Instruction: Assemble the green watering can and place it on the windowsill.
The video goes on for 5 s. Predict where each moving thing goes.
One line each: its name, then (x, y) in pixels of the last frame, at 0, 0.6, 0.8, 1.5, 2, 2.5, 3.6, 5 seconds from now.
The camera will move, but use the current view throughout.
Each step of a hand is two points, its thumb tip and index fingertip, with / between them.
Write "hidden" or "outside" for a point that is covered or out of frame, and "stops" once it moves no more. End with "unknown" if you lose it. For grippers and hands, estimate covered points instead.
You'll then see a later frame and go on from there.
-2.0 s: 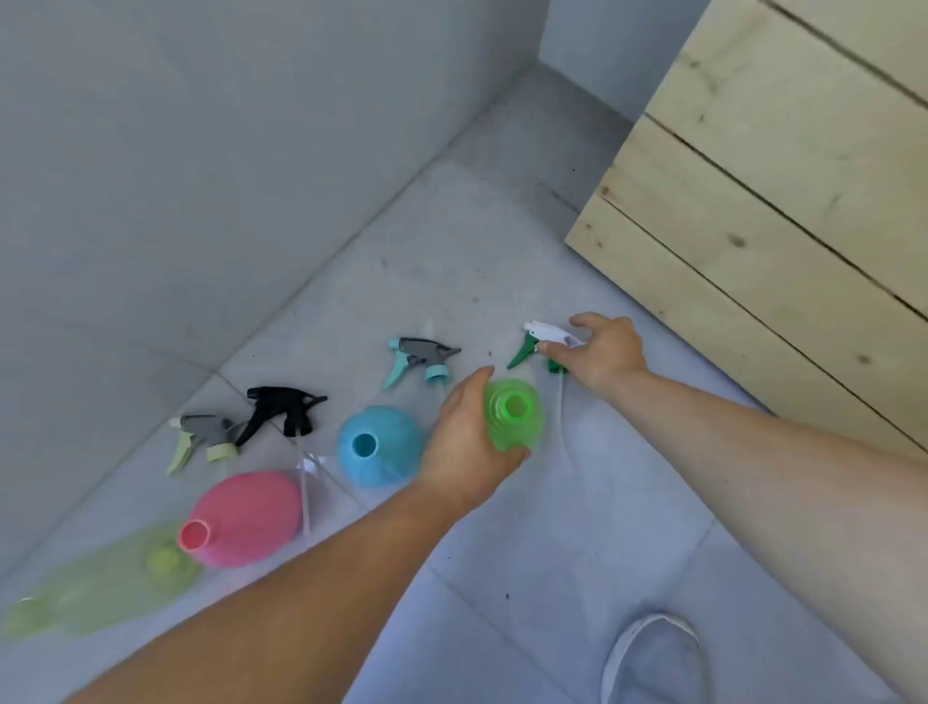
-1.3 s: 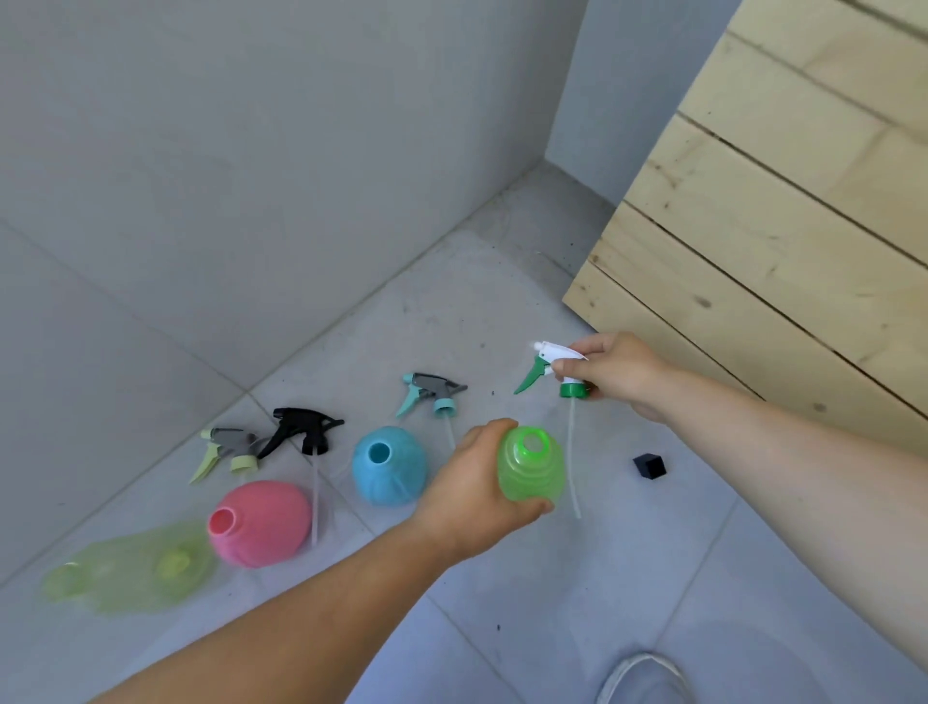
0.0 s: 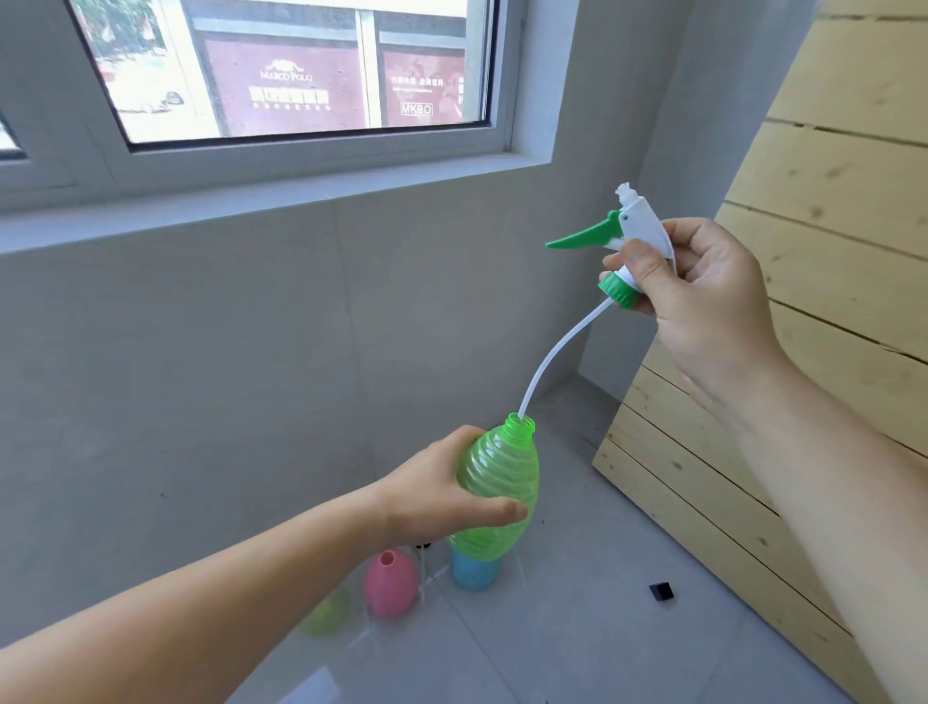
green ribbed bottle: (496, 486) (502, 468) (498, 468) (501, 476) (506, 473) (507, 459) (494, 127) (465, 128)
white and green spray head: (635, 235) (540, 355) (536, 359) (540, 360) (541, 355) (535, 344) (503, 12) (461, 37)
left hand: (521, 510)/(502, 455) (525, 480)/(513, 440) (523, 480)/(512, 437) (531, 483)/(519, 452) (533, 475)/(522, 446) (534, 464)/(516, 426) (504, 125)/(480, 112) (489, 276)/(476, 268)
right hand: (627, 245)/(633, 241) (528, 392)/(523, 375) (534, 413)/(516, 379) (506, 397)/(517, 386) (520, 399)/(524, 381) (531, 395)/(521, 379) (500, 145)/(518, 131) (515, 278)/(523, 274)

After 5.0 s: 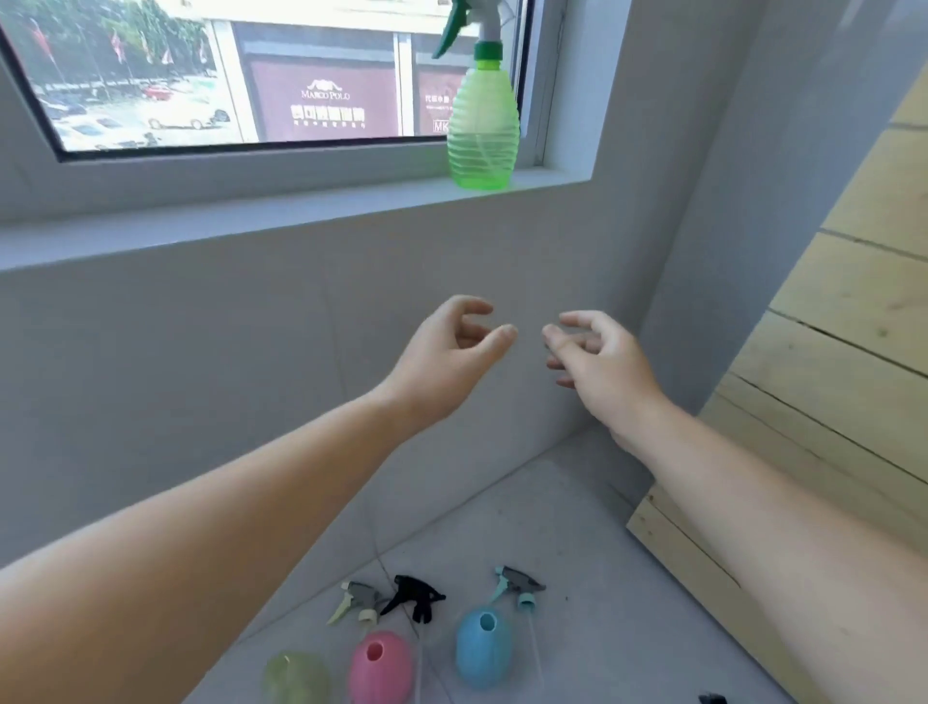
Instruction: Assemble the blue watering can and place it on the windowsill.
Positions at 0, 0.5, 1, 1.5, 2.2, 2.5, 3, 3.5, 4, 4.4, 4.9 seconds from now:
blue bottle: (483, 647) (483, 647) (488, 665) (490, 676) (503, 575) (499, 579) (509, 584) (503, 594) (514, 589) (518, 582) (492, 585)
gray and blue spray head: (518, 584) (518, 584) (513, 572) (523, 584) (682, 381) (709, 423) hidden outside outside outside hidden
left hand: (510, 329)/(495, 315) (527, 686)/(472, 586) (508, 672)/(475, 603) (513, 684)/(487, 619) (552, 652)/(536, 554) (550, 686)/(535, 573) (574, 677)/(548, 589) (558, 646)/(545, 592) (591, 654)/(552, 582) (590, 642)/(544, 573) (568, 648)/(525, 574)
right hand: (544, 330)/(554, 323) (532, 582)/(544, 579) (507, 592)/(526, 585) (528, 611)/(534, 606) (652, 355)/(667, 343) (646, 375)/(667, 348) (553, 526)/(560, 483) (568, 553)/(554, 497) (538, 528)/(556, 507) (547, 516)/(607, 528) (553, 542)/(578, 512)

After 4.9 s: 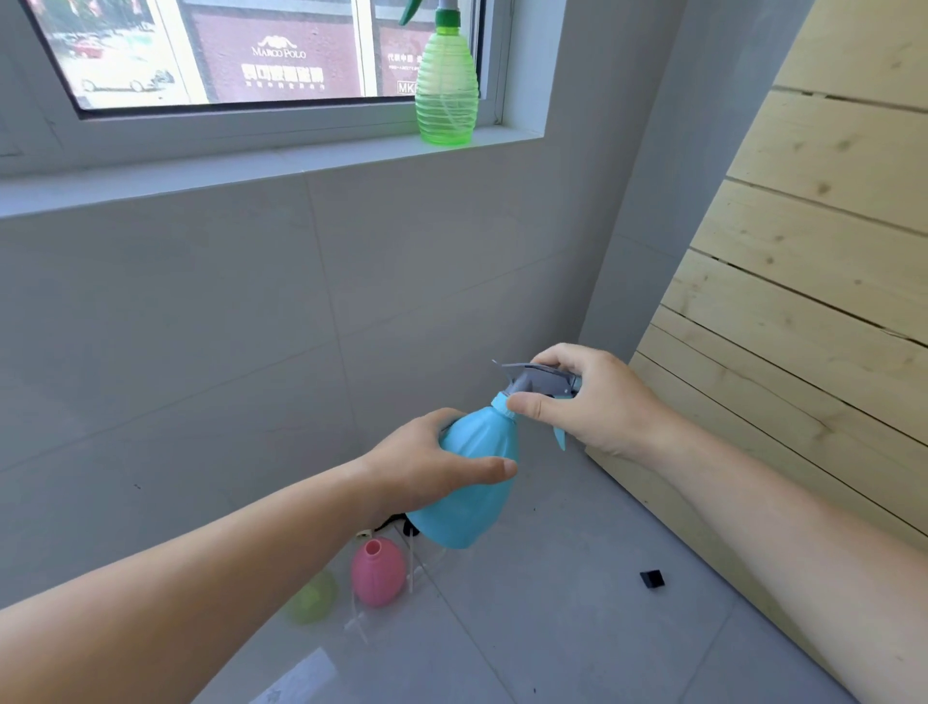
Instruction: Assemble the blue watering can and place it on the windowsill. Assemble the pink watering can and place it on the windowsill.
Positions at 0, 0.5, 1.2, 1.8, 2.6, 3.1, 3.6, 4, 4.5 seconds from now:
blue bottle: (468, 478) (472, 468) (472, 465) (488, 435) (469, 327) (392, 99) (368, 84) stops
gray and blue spray head: (541, 383) (537, 377) (513, 357) (545, 338) (497, 190) outside outside outside outside
left hand: (518, 466)/(489, 435) (526, 463)/(485, 430) (508, 454)/(480, 431) (515, 454)/(488, 408) (454, 312)/(462, 298) (407, 115)/(356, 98) (375, 96)/(362, 87) (360, 104)/(315, 64) (435, 341)/(411, 325)
right hand: (507, 396)/(526, 382) (503, 399)/(527, 389) (506, 376)/(514, 363) (505, 365)/(515, 354) (506, 297)/(476, 302) (420, 80)/(413, 63) (390, 77)/(389, 50) (398, 86)/(408, 59) (454, 314)/(451, 315)

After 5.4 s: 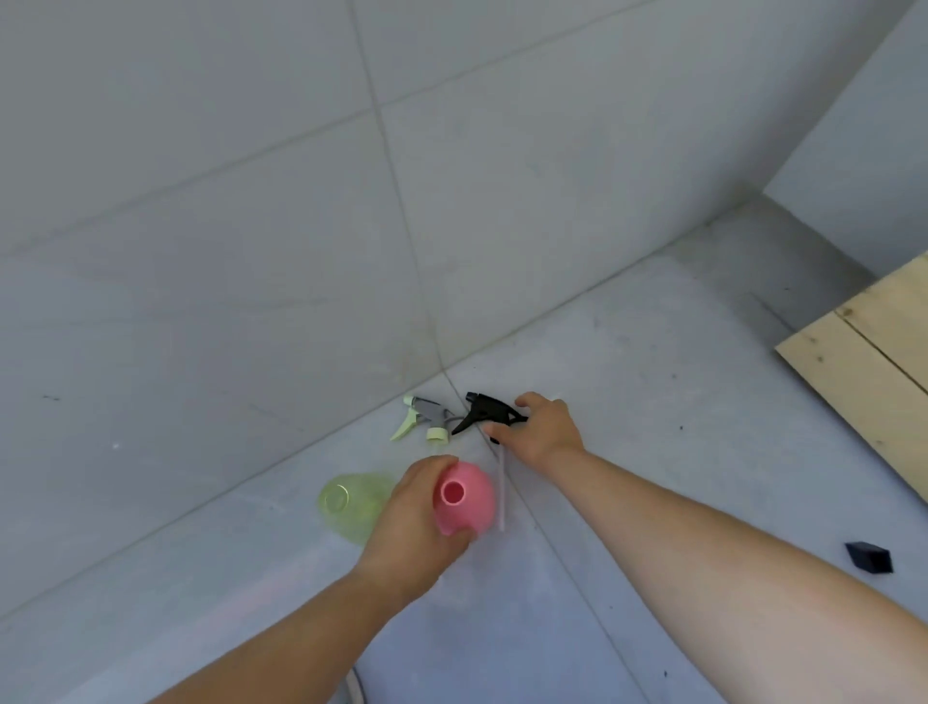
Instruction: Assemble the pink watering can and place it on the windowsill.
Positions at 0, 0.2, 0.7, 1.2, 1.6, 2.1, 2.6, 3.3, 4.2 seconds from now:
pink bottle: (464, 499) (465, 494) (506, 509) (650, 571) outside hidden hidden hidden hidden
black spray head: (489, 412) (489, 409) (558, 373) (822, 163) outside hidden hidden hidden hidden
left hand: (469, 533)/(455, 460) (475, 526)/(454, 454) (525, 543)/(510, 479) (705, 596)/(687, 468) outside unknown
right hand: (483, 424)/(515, 402) (484, 423)/(511, 408) (555, 410)/(561, 399) (854, 253)/(900, 226) unknown

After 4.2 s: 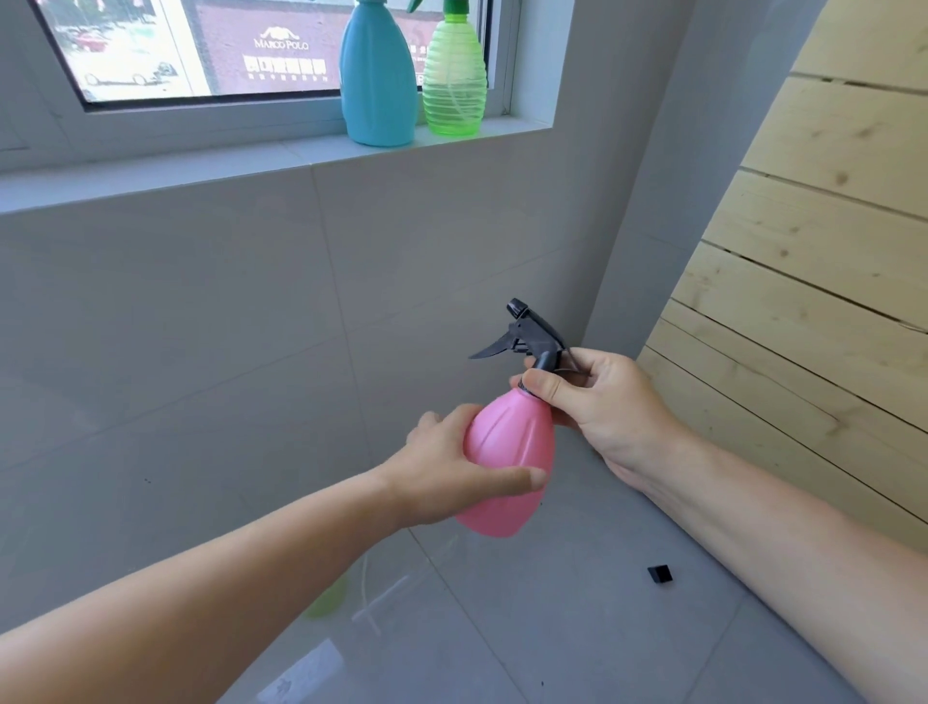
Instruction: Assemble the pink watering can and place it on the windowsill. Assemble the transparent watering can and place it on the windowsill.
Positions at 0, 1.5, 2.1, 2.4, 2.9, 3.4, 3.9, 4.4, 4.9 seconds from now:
pink bottle: (506, 463) (268, 84) (269, 74) stops
black spray head: (529, 335) outside outside stops
transparent yellowish bottle: (328, 598) (328, 598) (328, 598) (328, 598) (328, 598) (322, 585) (334, 572) (387, 497) (426, 513)
gray and pale green spray head: (362, 511) (362, 511) (362, 511) (362, 511) (362, 511) (360, 510) (378, 500) (443, 394) (637, 216)
left hand: (542, 475)/(507, 423) (270, 59)/(238, 53) (261, 60)/(195, 42) (307, 245)/(293, 239) (334, 566)/(311, 507) (325, 597)/(314, 551) (335, 583)/(328, 544) (393, 509)/(385, 475) (448, 539)/(428, 499)
right hand: (523, 378)/(524, 373) (280, 106)/(310, 69) (293, 120)/(327, 86) (356, 251)/(377, 228) (379, 490)/(392, 488) (357, 512)/(381, 505) (378, 504)/(387, 496) (449, 407)/(443, 398) (633, 244)/(630, 237)

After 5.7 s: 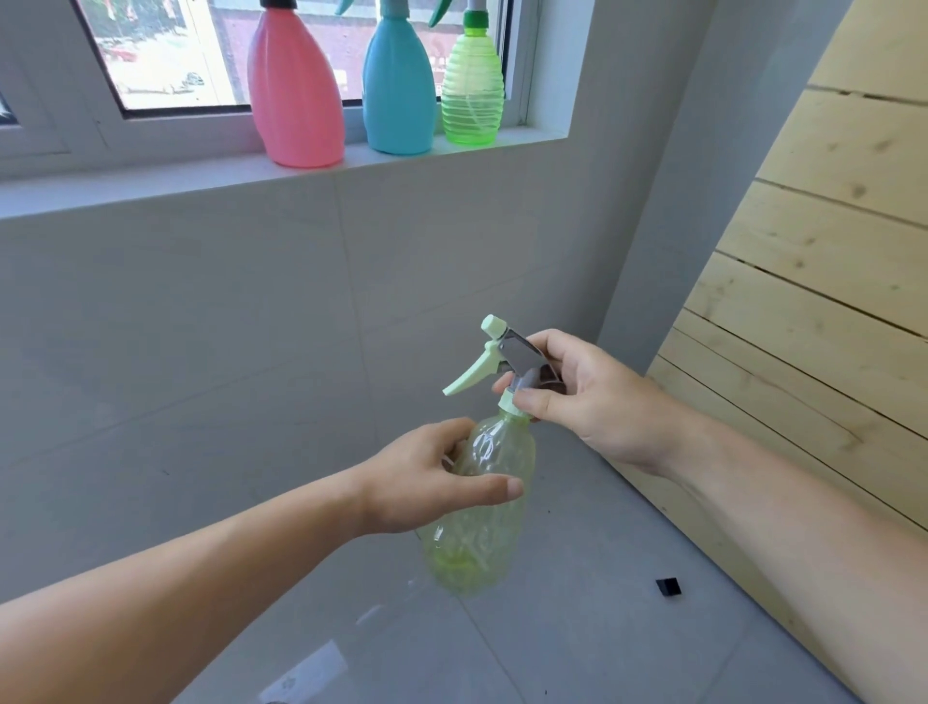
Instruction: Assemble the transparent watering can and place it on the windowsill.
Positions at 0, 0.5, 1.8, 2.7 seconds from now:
transparent yellowish bottle: (478, 504) (480, 507) (471, 467) (144, 17)
gray and pale green spray head: (510, 359) (510, 353) (484, 325) outside
left hand: (520, 482)/(486, 470) (522, 479)/(501, 470) (514, 450)/(459, 444) (181, 30)/(142, 21)
right hand: (515, 393)/(503, 368) (494, 389)/(493, 363) (491, 374)/(497, 361) outside/(200, 1)

